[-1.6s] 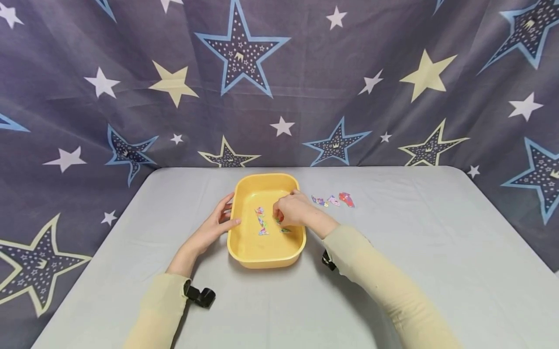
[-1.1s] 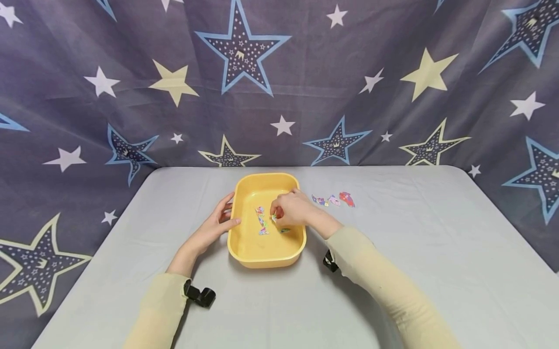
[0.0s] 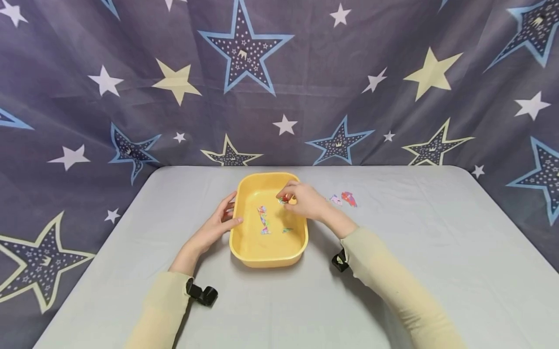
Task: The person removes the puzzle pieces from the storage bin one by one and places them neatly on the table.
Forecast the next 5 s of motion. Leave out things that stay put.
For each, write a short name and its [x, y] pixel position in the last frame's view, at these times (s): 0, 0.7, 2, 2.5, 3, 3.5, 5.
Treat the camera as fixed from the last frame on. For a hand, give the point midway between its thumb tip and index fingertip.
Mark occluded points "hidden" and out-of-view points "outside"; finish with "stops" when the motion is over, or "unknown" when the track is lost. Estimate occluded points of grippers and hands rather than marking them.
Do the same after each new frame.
orange and green puzzle piece: [285, 199] [302, 191] [343, 186] [351, 186] [359, 191] [360, 198] hidden
right hand: [276, 201] [295, 191] [334, 187] [342, 188] [351, 193] [352, 198] [326, 191]

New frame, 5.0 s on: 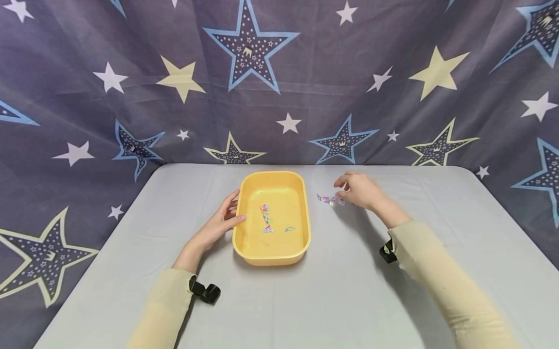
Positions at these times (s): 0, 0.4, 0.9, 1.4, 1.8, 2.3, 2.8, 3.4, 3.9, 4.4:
small teal puzzle piece: [290, 229] [290, 229] [290, 229] [290, 229] [290, 229] hidden hidden hidden hidden [279, 224]
right hand: [330, 190] [312, 193] [295, 201] [280, 215] [275, 221] [275, 226] [278, 230] [283, 229] [279, 230] [275, 223]

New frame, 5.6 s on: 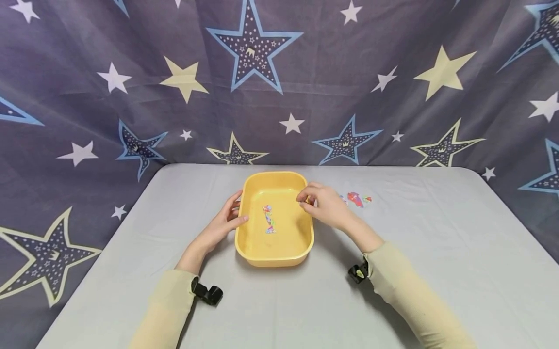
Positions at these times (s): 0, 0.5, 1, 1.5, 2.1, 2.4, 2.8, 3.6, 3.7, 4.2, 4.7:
small teal puzzle piece: [300, 203] [319, 199] [339, 193] [359, 190] [372, 192] [373, 194] [375, 198] hidden hidden hidden [377, 199]
right hand: [293, 202] [312, 198] [333, 194] [353, 189] [366, 191] [368, 194] [369, 198] [367, 195] [363, 195] [338, 195] [316, 198]

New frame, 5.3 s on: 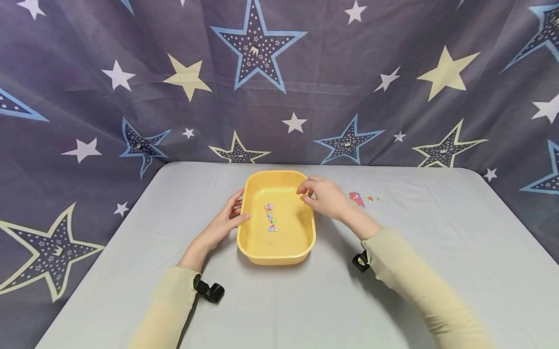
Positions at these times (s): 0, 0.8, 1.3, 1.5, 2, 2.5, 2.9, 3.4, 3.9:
purple puzzle piece: [272, 229] [272, 229] [272, 229] [272, 230] [271, 230] [270, 226] [274, 218] [287, 210] [296, 205]
right hand: [294, 195] [267, 220] [264, 230] [265, 231] [265, 231] [265, 227] [269, 217] [280, 208] [288, 205]

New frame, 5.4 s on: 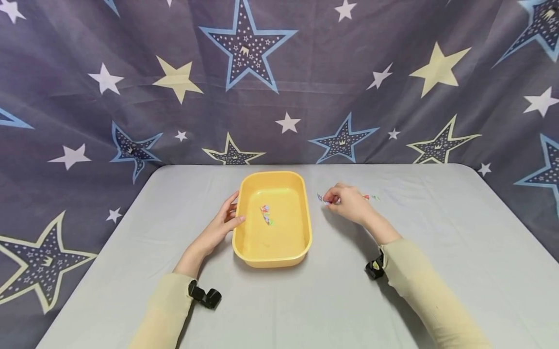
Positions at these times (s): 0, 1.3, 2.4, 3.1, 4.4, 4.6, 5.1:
right hand: [320, 203] [316, 203] [287, 192] [266, 207] [265, 220] stops

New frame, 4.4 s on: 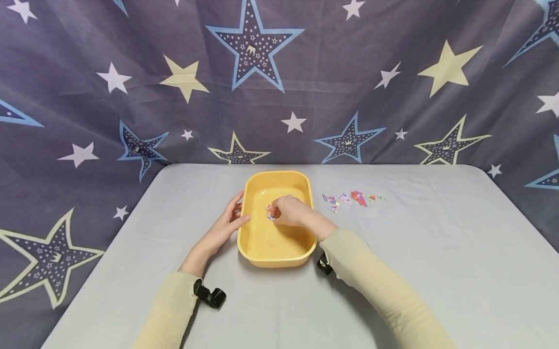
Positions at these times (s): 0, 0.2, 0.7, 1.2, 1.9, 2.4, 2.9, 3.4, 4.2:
blue multicolored puzzle piece: [272, 218] [271, 218] [271, 217] [272, 213] [278, 208] [289, 199] [303, 197] [329, 199] [344, 205]
right hand: [270, 220] [270, 220] [268, 218] [268, 213] [276, 209] [286, 201] [301, 199] [322, 199] [343, 207]

